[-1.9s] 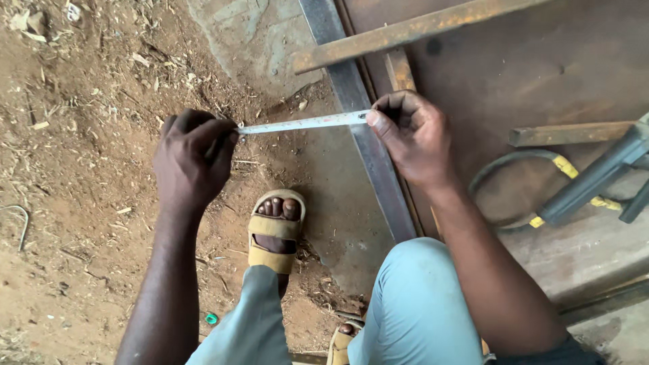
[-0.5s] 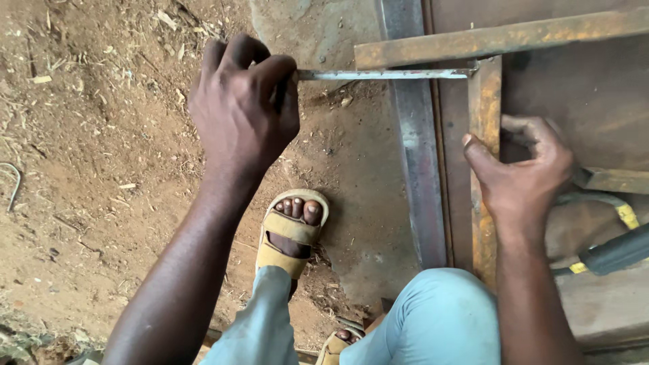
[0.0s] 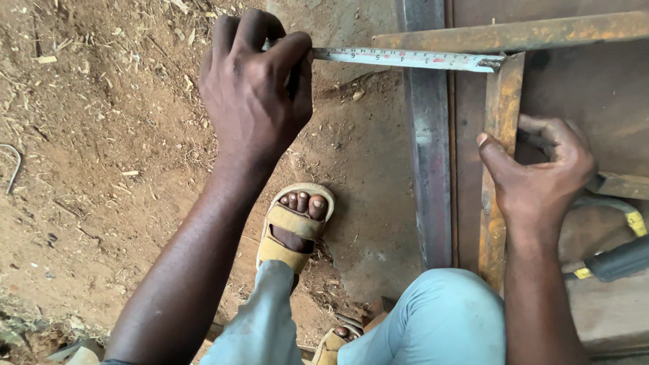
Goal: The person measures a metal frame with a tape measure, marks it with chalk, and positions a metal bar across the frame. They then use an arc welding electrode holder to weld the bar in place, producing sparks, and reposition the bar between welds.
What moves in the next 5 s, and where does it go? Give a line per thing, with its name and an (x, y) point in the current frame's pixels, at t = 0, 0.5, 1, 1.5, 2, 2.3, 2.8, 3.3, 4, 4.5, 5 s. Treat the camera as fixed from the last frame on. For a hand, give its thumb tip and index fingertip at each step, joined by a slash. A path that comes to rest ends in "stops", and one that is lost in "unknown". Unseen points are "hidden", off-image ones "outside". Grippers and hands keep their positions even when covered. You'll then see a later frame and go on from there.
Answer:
white tape measure: (312, 54) (312, 53) (335, 71) (353, 73) (293, 98) (305, 122) stops
long rusty square metal bar: (517, 35) (517, 35) (517, 35) (517, 35) (517, 35) (518, 38) (525, 38) (561, 37) (516, 37) (510, 37) (501, 38)
orange rusty square metal crossbar: (495, 177) (494, 179) (496, 191) (498, 196) (498, 198) (500, 202) (500, 202) (494, 196) (498, 210) stops
left hand: (292, 51)/(300, 54) (294, 50)/(299, 54) (310, 67)/(310, 62) (324, 60)/(322, 59) (312, 103)/(263, 41) (385, 93)/(369, 34) (385, 85)/(376, 31) (367, 80)/(349, 52) (465, 112)/(516, 56) (431, 77)/(430, 16) (387, 68)/(365, 54)
right hand: (487, 137)/(515, 131) (487, 136)/(513, 129) (485, 138)/(511, 133) (484, 138)/(513, 132) (484, 140)/(514, 129) (484, 142)/(511, 132) (485, 140)/(508, 128) (477, 139)/(505, 128) (478, 143)/(497, 131) (476, 141)/(500, 132) (473, 141)/(497, 134)

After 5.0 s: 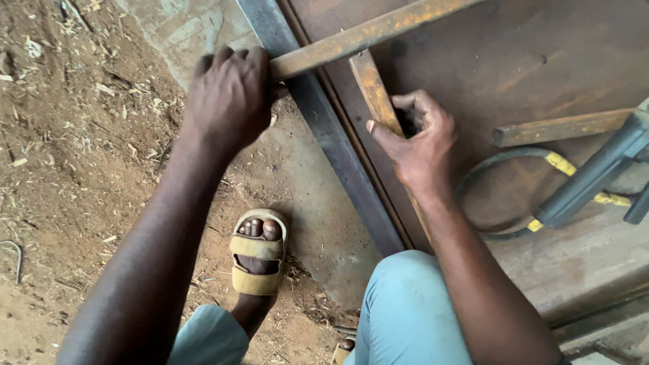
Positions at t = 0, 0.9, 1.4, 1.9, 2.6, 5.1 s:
long rusty square metal bar: (380, 29) (371, 32) (375, 29) (375, 29) (380, 25) (396, 23)
orange rusty square metal crossbar: (408, 177) (406, 177) (406, 176) (404, 173) (405, 173) (405, 152)
left hand: (279, 82)/(259, 77) (286, 85)/(259, 76) (264, 63)/(261, 71) (261, 69)/(258, 69) (262, 69)/(262, 70) (198, 20)/(196, 15)
right hand: (372, 123)/(389, 111) (374, 120)/(390, 109) (374, 120)/(389, 108) (375, 120)/(389, 107) (376, 119)/(390, 106) (421, 33)/(397, 2)

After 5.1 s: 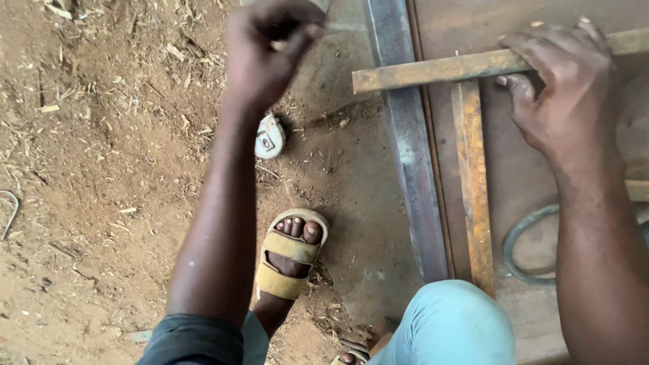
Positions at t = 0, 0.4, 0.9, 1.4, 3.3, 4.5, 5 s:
long rusty square metal bar: (492, 63) (495, 65) (494, 64) (492, 65) (486, 66) (497, 62) (503, 52)
thin metal rod stub: hidden (383, 56) (391, 49) (392, 46) (406, 55) hidden hidden
left hand: (314, 18)/(315, 13) (359, 40)/(363, 39) (369, 14)/(371, 17) (366, 12)/(365, 15) (419, 15)/(410, 30) outside (396, 191)/(398, 176)
right hand: (530, 83)/(519, 48) (540, 82)/(520, 58) (533, 88)/(522, 61) (536, 85)/(522, 62) (539, 83)/(516, 62) (527, 101)/(533, 61) (481, 172)/(515, 143)

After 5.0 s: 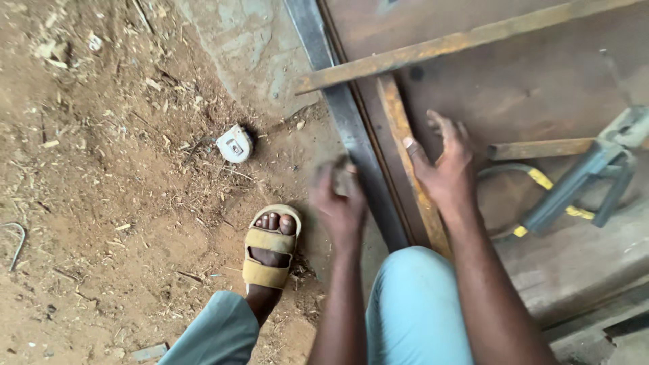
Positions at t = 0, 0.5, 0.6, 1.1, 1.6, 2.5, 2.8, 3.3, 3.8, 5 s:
white tape measure: (234, 144) (251, 145) (290, 168) (233, 117) (226, 134) (227, 104) (225, 100) (219, 85) (217, 86) (197, 156)
orange rusty square metal crossbar: (419, 182) (419, 182) (419, 182) (419, 182) (413, 183) (431, 170) (431, 167) (431, 165) (431, 167) (417, 184)
left hand: (345, 166)/(344, 154) (258, 140)/(238, 111) (286, 153)/(287, 130) (231, 120)/(223, 119) (217, 131)/(216, 129) (220, 102)/(217, 101) (222, 98)/(218, 97) (213, 84)/(213, 85) (215, 85)/(210, 81) (388, 136)/(389, 118)
right hand: (409, 140)/(429, 112) (366, 162)/(369, 143) (347, 158)/(345, 146) (387, 112)/(393, 101) (382, 134)/(413, 113) (400, 125)/(415, 113) (400, 125)/(415, 113) (401, 124)/(413, 111) (401, 124)/(414, 112) (398, 128)/(411, 119)

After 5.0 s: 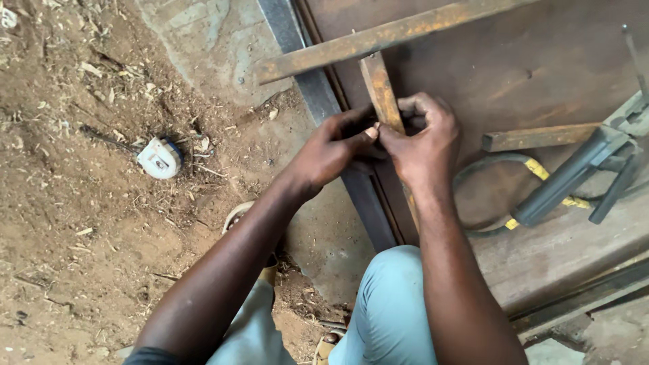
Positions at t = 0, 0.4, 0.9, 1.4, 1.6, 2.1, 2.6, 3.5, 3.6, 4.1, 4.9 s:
orange rusty square metal crossbar: (405, 177) (399, 165) (372, 79) (371, 78) (400, 164) (413, 201) (410, 201) (411, 193) (411, 194) (409, 187) (407, 187)
welding electrode holder: (586, 162) (586, 162) (586, 162) (586, 162) (586, 162) (586, 162) (595, 162) (498, 185) (488, 182) (472, 184) (465, 185)
left hand: (373, 132)/(374, 109) (369, 139)/(375, 106) (370, 143)/(382, 113) (370, 143)/(376, 110) (366, 145)/(373, 107) stops
right hand: (383, 123)/(398, 113) (386, 112)/(407, 50) (366, 97)/(378, 50) (364, 98)/(378, 50) (429, 105)/(453, 69) (643, 185)/(621, 189) (634, 172)/(592, 168) (439, 212)/(503, 164) (430, 215)/(498, 164) (414, 217)/(474, 176) (408, 218)/(473, 170)

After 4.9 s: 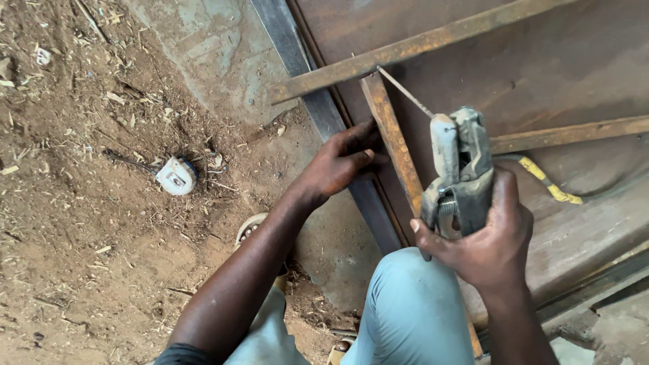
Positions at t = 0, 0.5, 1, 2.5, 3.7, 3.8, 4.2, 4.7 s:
long rusty square metal bar: (421, 44) (421, 44) (421, 44) (421, 44) (376, 45) (378, 46) (388, 39) (391, 40)
orange rusty square metal crossbar: (411, 191) (412, 190) (411, 189) (398, 196) (391, 162) stops
welding electrode holder: (463, 178) (484, 169) (467, 171) (442, 192) (414, 146) (416, 148) stops
left hand: (369, 155)/(374, 121) (371, 155)/(373, 121) (372, 156)/(376, 127) (357, 156)/(360, 122) (281, 92)/(273, 75) (283, 91)/(275, 76) (285, 88)/(276, 75) (290, 91)/(280, 86)
right hand: (415, 217)/(470, 170) (434, 214)/(479, 173) (425, 220)/(458, 187) (399, 222)/(463, 183) (387, 201)/(438, 160) stops

